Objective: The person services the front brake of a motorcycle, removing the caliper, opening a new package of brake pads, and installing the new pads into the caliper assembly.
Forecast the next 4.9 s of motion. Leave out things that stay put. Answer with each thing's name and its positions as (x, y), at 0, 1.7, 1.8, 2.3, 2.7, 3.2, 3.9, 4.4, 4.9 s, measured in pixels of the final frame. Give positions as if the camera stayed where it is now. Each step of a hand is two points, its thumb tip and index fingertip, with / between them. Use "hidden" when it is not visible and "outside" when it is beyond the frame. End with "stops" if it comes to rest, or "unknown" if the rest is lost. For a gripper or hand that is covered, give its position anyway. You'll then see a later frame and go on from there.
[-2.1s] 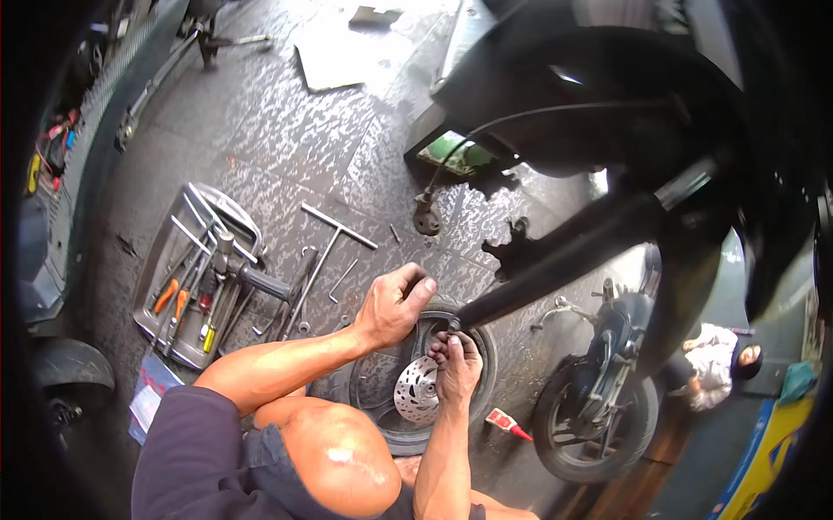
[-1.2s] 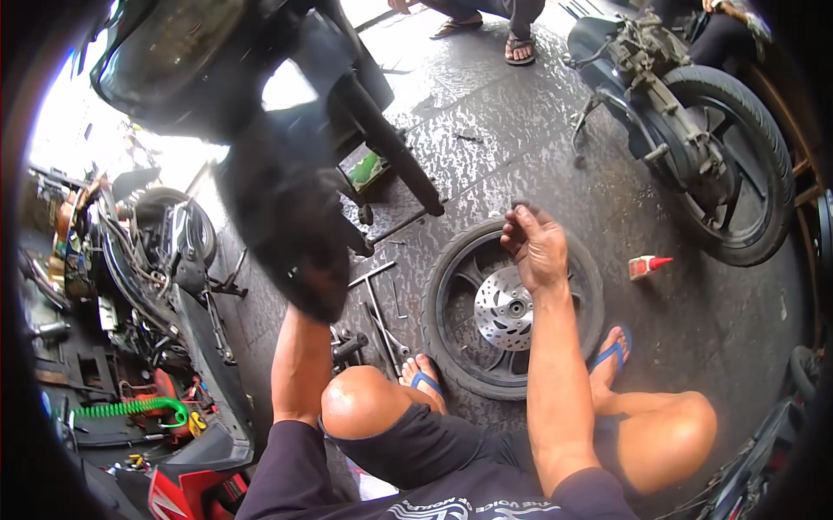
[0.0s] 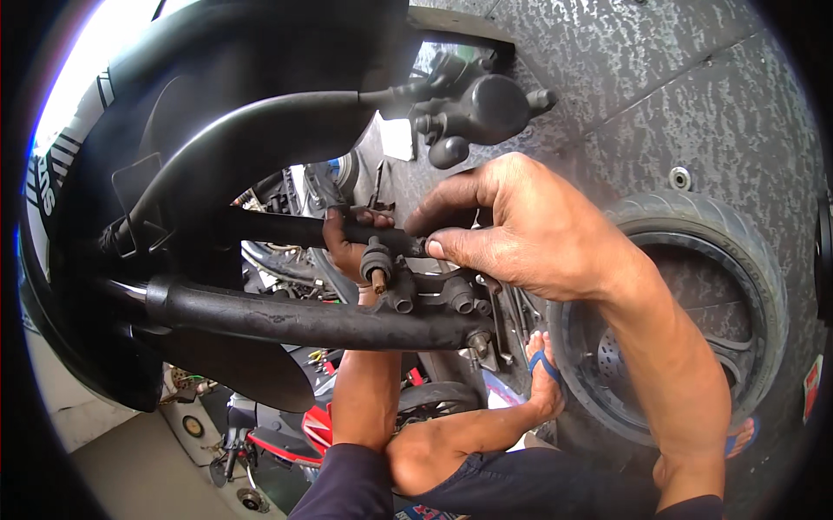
black motorcycle front fork with fender: (293, 318) (298, 330) (295, 329) (293, 330) (296, 327) (296, 329) (304, 307) (316, 277) (330, 272)
left hand: (327, 215)/(347, 218) (331, 217)/(355, 222) (331, 215)/(354, 222) (329, 216)/(352, 222) (329, 215)/(349, 220) (326, 217)/(346, 223) (330, 212)/(351, 216) (348, 201)/(365, 207) (349, 198)/(369, 207)
right hand: (451, 247)/(423, 229) (427, 258)/(414, 244) (429, 263)/(415, 249) (428, 265)/(408, 252) (420, 266)/(406, 248) (445, 252)/(427, 239) (399, 496)/(339, 475) (571, 187)/(568, 87) (555, 164)/(552, 62)

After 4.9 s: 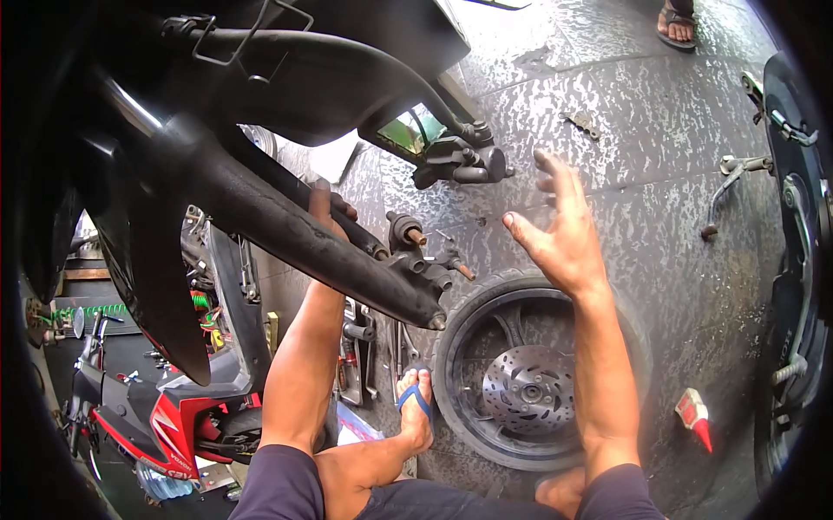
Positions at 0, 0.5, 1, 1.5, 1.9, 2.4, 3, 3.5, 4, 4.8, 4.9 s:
black brake caliper: (463, 161) (463, 161) (463, 161) (508, 172) (503, 384) (437, 367) (454, 358) (426, 375) (436, 375) (436, 370) (441, 368)
small squeeze bottle with red nozzle: (694, 416) (694, 416) (694, 416) (694, 416) (694, 416) (700, 408) (675, 500) (647, 519) (645, 511) (635, 415) (632, 419)
black motorcycle front fork with fender: (293, 234) (330, 187) (357, 174) (284, 225) stops
left hand: (320, 181)/(330, 197) (337, 178)/(341, 166) (329, 177)/(330, 169) (326, 282)/(308, 257) (430, 327)/(565, 274) (335, 400)/(433, 263) (424, 314)/(490, 267) (406, 336)/(481, 277) (425, 331)/(484, 276) (393, 345)/(468, 281) (397, 346)/(469, 277)
right hand: (514, 214)/(540, 155) (618, 421)/(623, 420) (529, 278)/(545, 252) (509, 191)/(518, 128) (540, 395)/(551, 329) (683, 405)/(696, 408) outside outside outside outside/(660, 509) outside/(654, 513)

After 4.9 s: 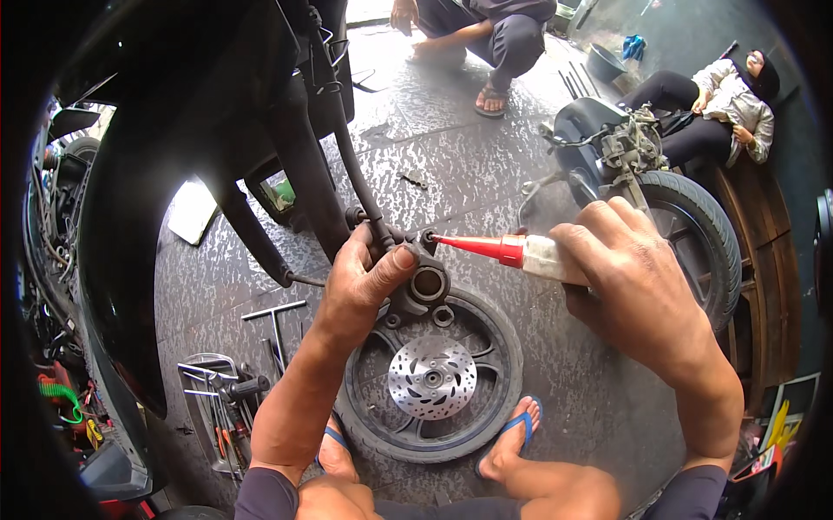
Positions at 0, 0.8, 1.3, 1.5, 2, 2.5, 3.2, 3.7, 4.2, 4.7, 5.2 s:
black brake caliper: (420, 278) (430, 274) (447, 265) (457, 246) (426, 218) (393, 230) (386, 232) (385, 232) (380, 234) stops
small squeeze bottle with red nozzle: (530, 253) (570, 333) (566, 326) stops
black motorcycle front fork with fender: (306, 162) (306, 162) (306, 162) (306, 162) (306, 162) (315, 203) (318, 205) (320, 205) (323, 205) (320, 200) (316, 196)
left hand: (408, 249)/(407, 237) (430, 249)/(415, 234) (422, 247)/(427, 222) (454, 258)/(429, 217) (253, 227)/(238, 219) (263, 200)/(258, 208) stops
right hand: (580, 285)/(569, 242) (558, 333)/(578, 327) (516, 295)/(482, 298) (482, 188)/(419, 216) (419, 195)/(414, 199) (408, 188)/(395, 199) (403, 189)/(392, 199) (400, 184)/(387, 198) (401, 189)/(385, 194) (390, 171)/(376, 199) (377, 176)/(364, 201)

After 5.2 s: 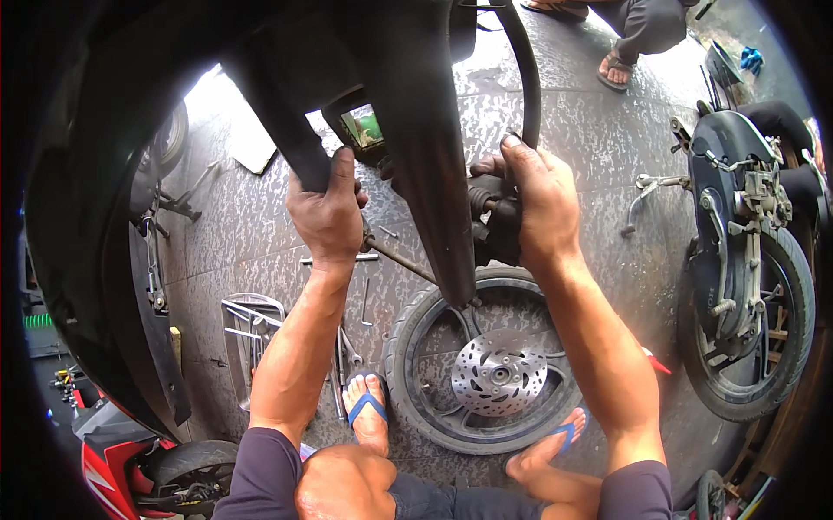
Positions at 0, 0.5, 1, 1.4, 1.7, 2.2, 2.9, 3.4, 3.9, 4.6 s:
black brake caliper: (500, 216) (500, 220) (503, 222) (501, 224) (501, 225) (520, 218) (503, 217) (480, 208) (533, 241) (511, 218)
black motorcycle front fork with fender: (429, 162) (407, 151) (404, 146) (403, 141) (401, 142) (403, 142) (403, 152) (390, 153) (411, 162) (422, 162)
right hand: (510, 141)/(485, 168) (519, 142)/(484, 160) (498, 154)/(480, 161) (497, 171)/(471, 172) (501, 176)/(475, 176) (528, 169)/(498, 171) (512, 164)/(484, 169) (493, 155)/(463, 166) (539, 190)/(515, 190) (506, 164)/(487, 173)

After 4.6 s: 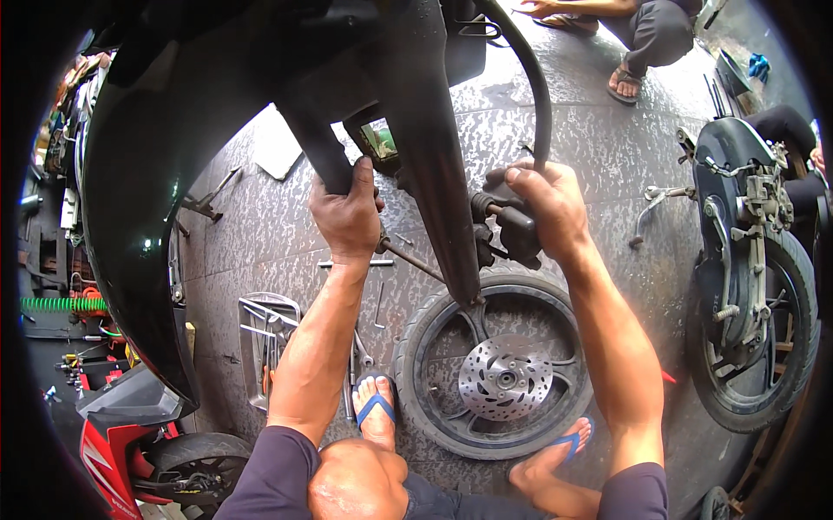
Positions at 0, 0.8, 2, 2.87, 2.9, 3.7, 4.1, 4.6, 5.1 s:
black brake caliper: (514, 224) (502, 211) (526, 223) (514, 233) (515, 233) (508, 230) (509, 231) (490, 226) (413, 178)
black motorcycle front fork with fender: (431, 169) (429, 165) (403, 172) (424, 178) (424, 178) (425, 175) (423, 176) (421, 177) (425, 161)
right hand: (509, 173)/(492, 182) (491, 169)/(478, 168) (535, 174)/(510, 181) (524, 180)/(491, 184) (523, 181)/(491, 184) (511, 178)/(484, 183) (508, 174)/(481, 183) (491, 165)/(471, 180) (595, 124)/(560, 104)

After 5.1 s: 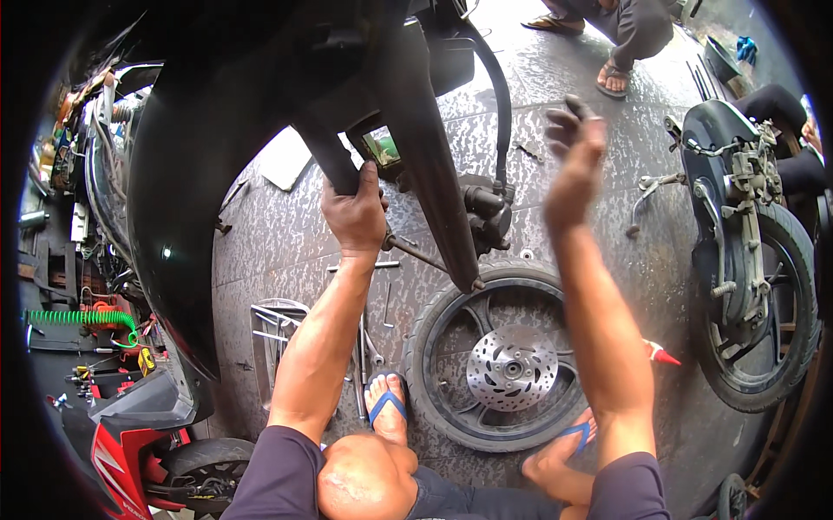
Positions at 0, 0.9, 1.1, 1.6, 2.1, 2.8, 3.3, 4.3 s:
blue brake pad package: hidden (285, 106) (285, 106) (285, 106) (285, 106) (285, 106) (286, 106) (311, 302)
black motorcycle front fork with fender: (423, 162) (386, 139) (389, 126) (400, 152) stops
left hand: (368, 164)/(360, 167) (399, 218)/(383, 219) (412, 217)/(381, 214) (372, 395)/(370, 395) (321, 349)/(321, 350) (279, 227)/(256, 232) (294, 227)/(271, 232) (300, 310)/(296, 277)
right hand: (572, 116)/(542, 102) (614, 322)/(612, 314) (604, 351)/(602, 342) (596, 387)/(597, 376) (526, 369)/(530, 353) (310, 195)/(320, 187) (281, 114)/(293, 101) (321, 323)/(319, 304)

